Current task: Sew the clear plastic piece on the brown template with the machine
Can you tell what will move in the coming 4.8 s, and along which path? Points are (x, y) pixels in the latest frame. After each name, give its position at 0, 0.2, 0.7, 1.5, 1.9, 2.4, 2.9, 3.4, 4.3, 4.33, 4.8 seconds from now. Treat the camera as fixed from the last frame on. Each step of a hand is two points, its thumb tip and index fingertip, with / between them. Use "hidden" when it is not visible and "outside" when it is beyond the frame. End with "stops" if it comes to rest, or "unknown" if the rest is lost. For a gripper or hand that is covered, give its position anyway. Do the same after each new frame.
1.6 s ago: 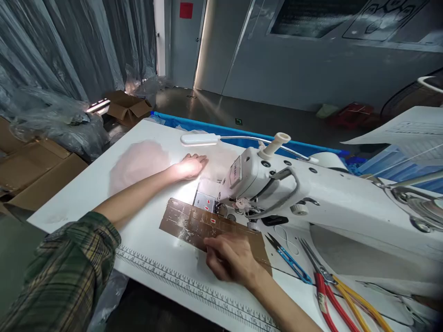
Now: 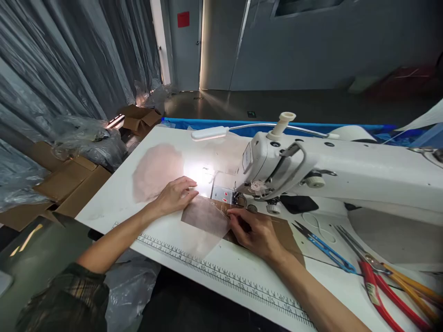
sheer pale pink piece: (205, 224) (205, 226) (211, 241) (209, 227) (221, 223) (223, 221) (220, 217) stops
left hand: (197, 192)/(198, 190) (198, 198)/(196, 200) (228, 232)/(239, 232) (209, 181)/(211, 183) (225, 247)/(236, 213) (223, 260)/(234, 205) (222, 249)/(234, 200) (223, 222)/(227, 218) (217, 211)/(223, 214) (217, 211)/(223, 214) (215, 221)/(216, 220)
right hand: (233, 217)/(226, 214) (234, 217)/(227, 215) (211, 243)/(203, 215) (235, 208)/(235, 213) (240, 208)/(236, 209) (240, 219)/(243, 220) (238, 218)/(240, 216) (239, 220)/(230, 216) (241, 221)/(227, 209) (241, 221)/(228, 209) (237, 223)/(224, 212)

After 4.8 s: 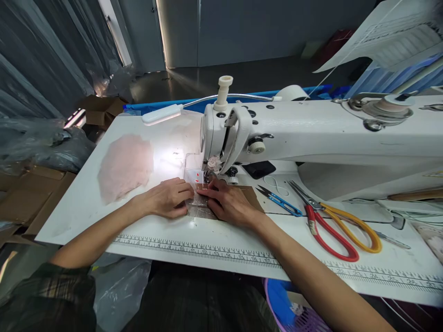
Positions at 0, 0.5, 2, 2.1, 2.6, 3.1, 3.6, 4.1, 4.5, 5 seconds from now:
left hand: (188, 203)/(190, 201) (191, 202)/(190, 205) (193, 205)/(187, 208) (193, 205)/(185, 209) (190, 204)/(184, 207) (191, 205)/(190, 207) (191, 205)/(189, 207) (188, 201)/(188, 198) (194, 203)/(197, 192) (194, 204)/(197, 191)
right hand: (209, 199)/(197, 192) (205, 192)/(195, 183) (211, 194)/(199, 183) (209, 195)/(197, 186) (212, 194)/(199, 186) (211, 196)/(198, 187) (213, 202)/(198, 195) (212, 205)/(198, 201) (209, 206)/(198, 202) (211, 198)/(198, 189)

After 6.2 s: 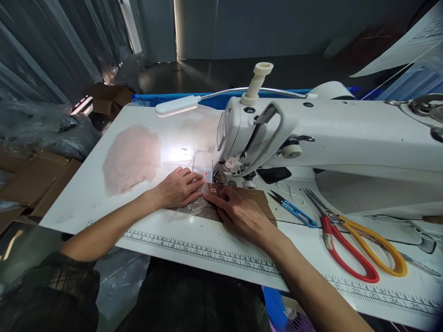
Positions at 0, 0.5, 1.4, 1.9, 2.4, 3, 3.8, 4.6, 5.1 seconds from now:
left hand: (202, 193)/(204, 182) (204, 195)/(207, 183) (210, 192)/(211, 178) (212, 191)/(212, 177) (210, 193)/(212, 179) (212, 192)/(212, 181) (210, 201)/(210, 186) (205, 200)/(213, 198) (208, 192)/(209, 195)
right hand: (219, 205)/(205, 197) (218, 205)/(206, 198) (224, 202)/(212, 195) (223, 200)/(211, 192) (221, 200)/(211, 193) (223, 200)/(212, 193) (224, 200)/(213, 188) (229, 191)/(219, 184) (223, 201)/(210, 197)

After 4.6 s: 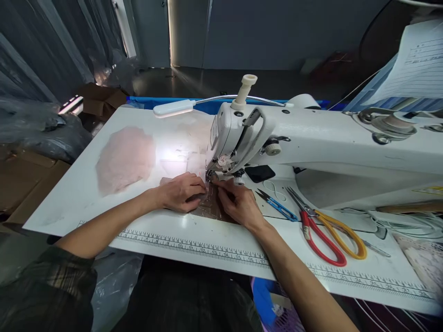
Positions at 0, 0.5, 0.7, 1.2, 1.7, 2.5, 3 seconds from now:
left hand: (199, 197)/(206, 196) (201, 190)/(202, 193) (203, 187)/(203, 189) (204, 196)/(199, 198) (200, 199)/(197, 201) (201, 196)/(196, 199) (196, 204)/(197, 204)
right hand: (220, 189)/(211, 183) (216, 198)/(204, 196) (217, 200)/(204, 198) (221, 195)/(207, 187) (216, 198)/(204, 189) stops

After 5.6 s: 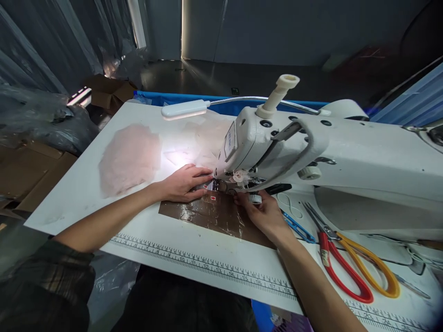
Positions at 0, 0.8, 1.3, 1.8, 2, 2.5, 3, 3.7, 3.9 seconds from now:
sheer pale pink piece: (194, 169) (201, 131) hidden hidden hidden hidden hidden hidden hidden
sheer pale pink piece: hidden hidden hidden hidden hidden (136, 158) (148, 170) (188, 212) (188, 214)
left hand: (206, 191)/(214, 181) (212, 132)/(211, 126) (194, 171)/(194, 162) (135, 163)/(134, 163) (134, 161)/(135, 164) (141, 156)/(142, 162) (151, 162)/(151, 169) (178, 182)/(178, 181) (177, 186)/(179, 189)

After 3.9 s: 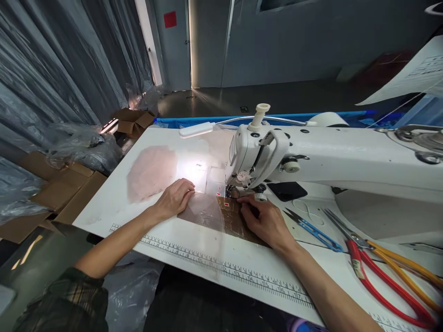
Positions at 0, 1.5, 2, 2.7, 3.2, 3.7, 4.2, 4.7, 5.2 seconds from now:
sheer pale pink piece: (204, 219) (211, 205) (215, 217) (214, 214) (210, 207) (214, 210) stops
left hand: (193, 193)/(195, 196) (224, 169)/(219, 173) (221, 209)/(225, 208) (217, 200)/(211, 202) (215, 188)/(207, 187) (210, 227)/(206, 225) (215, 232)/(214, 230) (212, 215)/(214, 219) (211, 231)/(214, 228)
right hand: (243, 206)/(236, 204) (242, 205)/(240, 206) (242, 203)/(244, 204) (220, 206)/(222, 213) (223, 209)/(226, 212) (230, 209)/(222, 201) (234, 212)/(223, 202) (238, 215)/(226, 214) (233, 224)/(218, 222)

